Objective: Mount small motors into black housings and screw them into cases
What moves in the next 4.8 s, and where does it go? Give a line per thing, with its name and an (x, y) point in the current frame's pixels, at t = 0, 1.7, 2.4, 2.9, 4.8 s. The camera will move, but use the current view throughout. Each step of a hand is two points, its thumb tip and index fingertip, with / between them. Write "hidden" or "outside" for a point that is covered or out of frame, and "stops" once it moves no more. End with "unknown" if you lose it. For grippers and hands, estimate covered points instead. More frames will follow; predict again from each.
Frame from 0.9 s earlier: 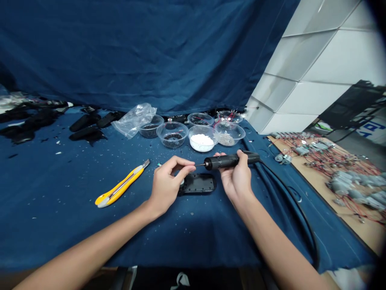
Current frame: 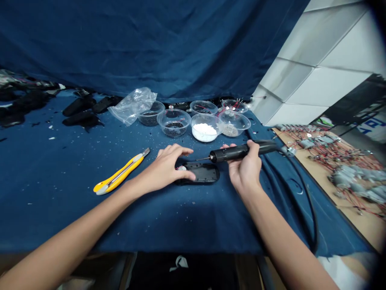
black corded electric screwdriver: (241, 151) (221, 107) (205, 109) (217, 115) (226, 154)
left hand: (198, 176)/(194, 153) (197, 186)/(197, 162) (197, 186)/(194, 164) (197, 188)/(193, 164) (73, 128)/(63, 121)
right hand: (248, 141)/(244, 144) (193, 121)/(201, 119) (186, 130)/(196, 111) (191, 163)/(192, 161) (282, 155)/(294, 151)

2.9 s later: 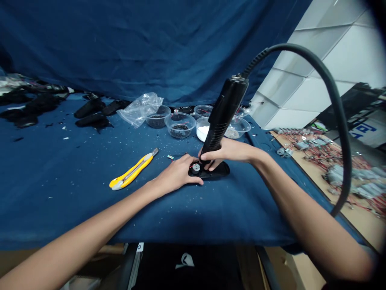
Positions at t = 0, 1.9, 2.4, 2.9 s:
black corded electric screwdriver: (221, 118) (229, 155) stops
left hand: (206, 184)/(201, 163) (94, 128)/(83, 122) (129, 144)/(125, 137) (133, 146)/(129, 139)
right hand: (202, 159)/(201, 158) (281, 155)/(292, 151) (286, 158)/(290, 155) (307, 143)/(318, 149)

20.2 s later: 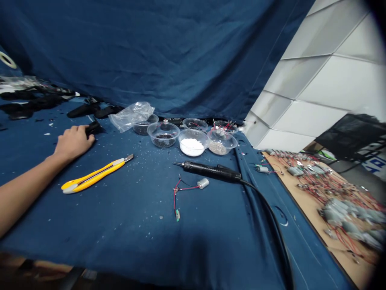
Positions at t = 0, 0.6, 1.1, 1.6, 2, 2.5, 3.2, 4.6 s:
small silver motor with wires: (203, 184) (203, 184) (203, 184) (203, 184) (203, 184) (203, 184) (203, 184) (209, 178)
yellow utility knife: (95, 176) (95, 176) (95, 176) (95, 176) (95, 176) (88, 174) (68, 183) (85, 170)
round black motor housing: hidden hidden (164, 196) (144, 169) (138, 169) (138, 169) (116, 179) hidden
round black motor housing: hidden hidden (175, 155) (150, 159) (152, 157) (133, 154) (119, 161) hidden
round black motor housing: hidden hidden (185, 180) (162, 165) (167, 168) (143, 146) (138, 143) hidden
round black motor housing: hidden hidden (165, 160) (125, 135) (116, 127) (116, 140) hidden hidden
left hand: (95, 137)/(87, 127) (95, 137)/(87, 127) (95, 136)/(87, 128) (138, 148)/(140, 136) (131, 139)/(131, 132) (120, 144)/(125, 135) (122, 193)/(130, 172) (122, 138)/(121, 133)

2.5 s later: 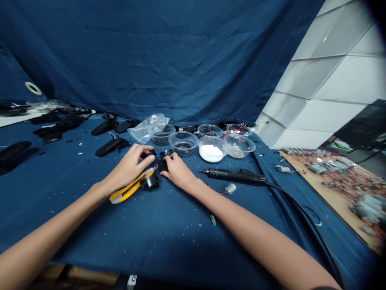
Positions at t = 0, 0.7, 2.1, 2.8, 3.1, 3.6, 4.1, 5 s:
small silver motor with wires: (230, 188) (230, 188) (240, 183) (211, 189) (212, 188) (213, 190) (213, 190) (204, 195)
yellow utility knife: (131, 188) (116, 198) (126, 184) (126, 184) (126, 184) (126, 184) (126, 184) (134, 176)
round black motor housing: (150, 182) (152, 190) hidden (130, 155) stops
round black motor housing: (162, 165) (153, 173) hidden (135, 142) stops
round black motor housing: (167, 156) (161, 153) hidden (149, 140) stops
round black motor housing: (148, 154) hidden hidden (143, 147) stops
left hand: (152, 157)/(154, 149) (161, 203)/(164, 182) (147, 150)/(144, 145) (208, 153)/(211, 152) (208, 153)/(210, 153) (197, 181)/(196, 180) (196, 190)/(193, 189) (144, 181)/(133, 168)
right hand: (162, 173)/(164, 159) (159, 164)/(159, 146) (240, 187)/(239, 180) (210, 193)/(205, 185) (214, 192)/(209, 186) (214, 195)/(210, 188) (214, 193)/(215, 187) (200, 194)/(201, 196)

